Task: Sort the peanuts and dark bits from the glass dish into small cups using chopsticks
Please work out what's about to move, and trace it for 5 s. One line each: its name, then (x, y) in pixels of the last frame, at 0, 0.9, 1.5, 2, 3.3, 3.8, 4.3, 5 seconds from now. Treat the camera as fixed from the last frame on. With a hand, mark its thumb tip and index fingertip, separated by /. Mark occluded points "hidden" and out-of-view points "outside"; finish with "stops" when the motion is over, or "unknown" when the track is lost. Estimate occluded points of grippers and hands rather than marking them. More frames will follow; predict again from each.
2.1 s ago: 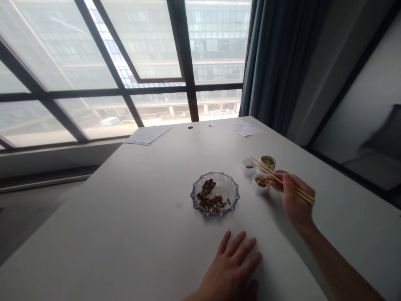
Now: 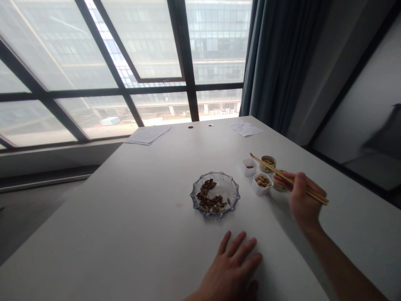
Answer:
pair of wooden chopsticks: (289, 178) (270, 185) (249, 197) (245, 199) (278, 182) (246, 199) (249, 197) (255, 197)
right hand: (298, 171)/(283, 174) (272, 179)/(264, 180) (247, 194)/(240, 194) (245, 195)/(237, 197) (282, 175)/(272, 176) (245, 195)/(239, 197) (248, 193)/(242, 198) (259, 185)/(252, 193)

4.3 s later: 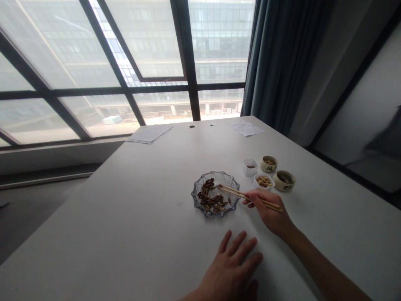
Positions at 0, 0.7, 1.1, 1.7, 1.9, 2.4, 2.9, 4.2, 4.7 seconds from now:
pair of wooden chopsticks: (250, 197) (256, 197) (254, 197) (255, 196) (255, 196) (254, 196) (252, 199) (252, 202) (277, 184)
small dark seed: (220, 186) (222, 187) (221, 187) (221, 187) (222, 187) (222, 187) (223, 183) (221, 185) (246, 159)
right hand: (249, 193)/(243, 198) (260, 185)/(252, 193) (253, 189)/(249, 195) (255, 188)/(249, 194) (254, 189)/(250, 194) (251, 190)/(249, 196) (249, 195)/(245, 200) (252, 198)/(245, 203) (277, 179)/(270, 180)

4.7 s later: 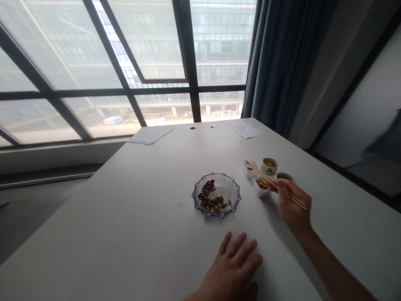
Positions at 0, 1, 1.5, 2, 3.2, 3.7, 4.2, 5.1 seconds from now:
pair of wooden chopsticks: (277, 186) (242, 204) (243, 204) (278, 184) (240, 205) (242, 204) (286, 181) (255, 198)
right hand: (277, 181)/(270, 182) (241, 202)/(236, 203) (242, 201)/(237, 205) (278, 179)/(272, 180) (238, 204)/(233, 207) (242, 200)/(236, 203) (287, 175)/(281, 176) (255, 194)/(250, 197)

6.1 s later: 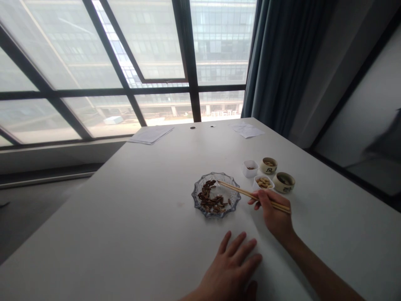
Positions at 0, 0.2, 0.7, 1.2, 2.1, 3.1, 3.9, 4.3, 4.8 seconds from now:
pair of wooden chopsticks: (254, 196) (279, 184) (282, 182) (245, 201) (256, 195) (281, 184) (253, 204) (260, 200) (291, 180)
small dark seed: (219, 181) (241, 162) hidden hidden hidden hidden hidden hidden hidden
small dark seed: hidden hidden hidden hidden hidden hidden hidden (221, 191) (252, 158)
right hand: (259, 189)/(252, 195) (284, 177)/(275, 182) (282, 175)/(277, 180) (244, 199)/(240, 203) (259, 188)/(253, 192) (289, 176)/(276, 180) (255, 195)/(247, 202) (263, 189)/(256, 196) (303, 171)/(287, 177)

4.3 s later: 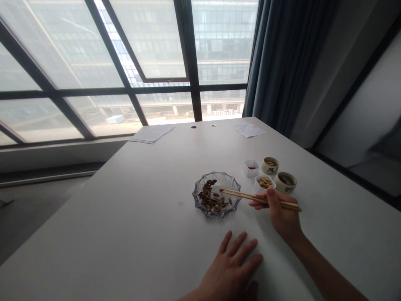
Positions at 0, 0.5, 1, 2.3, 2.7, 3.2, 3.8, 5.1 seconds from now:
pair of wooden chopsticks: (261, 200) (293, 181) (281, 184) (251, 202) (285, 185) (291, 182) (279, 185) (265, 196)
small dark seed: (222, 191) (253, 158) hidden hidden hidden hidden hidden hidden
small dark seed: hidden hidden hidden (215, 194) (242, 162) (251, 160) hidden hidden
right hand: (265, 189)/(257, 197) (305, 171)/(289, 177) (291, 176)/(277, 182) (255, 193)/(249, 202) (294, 176)/(281, 182) (300, 172)/(287, 178) (288, 177)/(276, 182) (274, 184)/(262, 192)

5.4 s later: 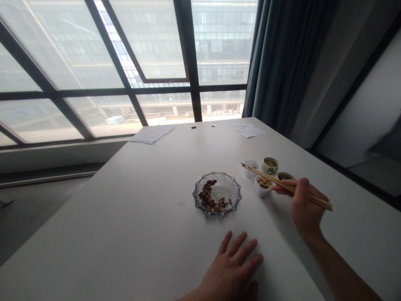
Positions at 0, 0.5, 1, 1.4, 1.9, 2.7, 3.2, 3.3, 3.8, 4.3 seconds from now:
pair of wooden chopsticks: (286, 186) (299, 182) (295, 180) (281, 186) (250, 207) (262, 197) (294, 181) (295, 181) (293, 180) (263, 193)
small dark seed: (242, 164) (254, 158) hidden hidden hidden hidden hidden hidden hidden hidden
small dark seed: hidden hidden hidden hidden hidden (221, 186) (248, 161) (251, 161) hidden hidden
right hand: (301, 176)/(282, 182) (315, 173)/(294, 179) (303, 172)/(290, 178) (288, 177)/(276, 182) (256, 197)/(246, 207) (271, 187)/(259, 195) (311, 171)/(291, 179) (313, 171)/(293, 178) (303, 172)/(291, 177) (272, 185)/(261, 191)

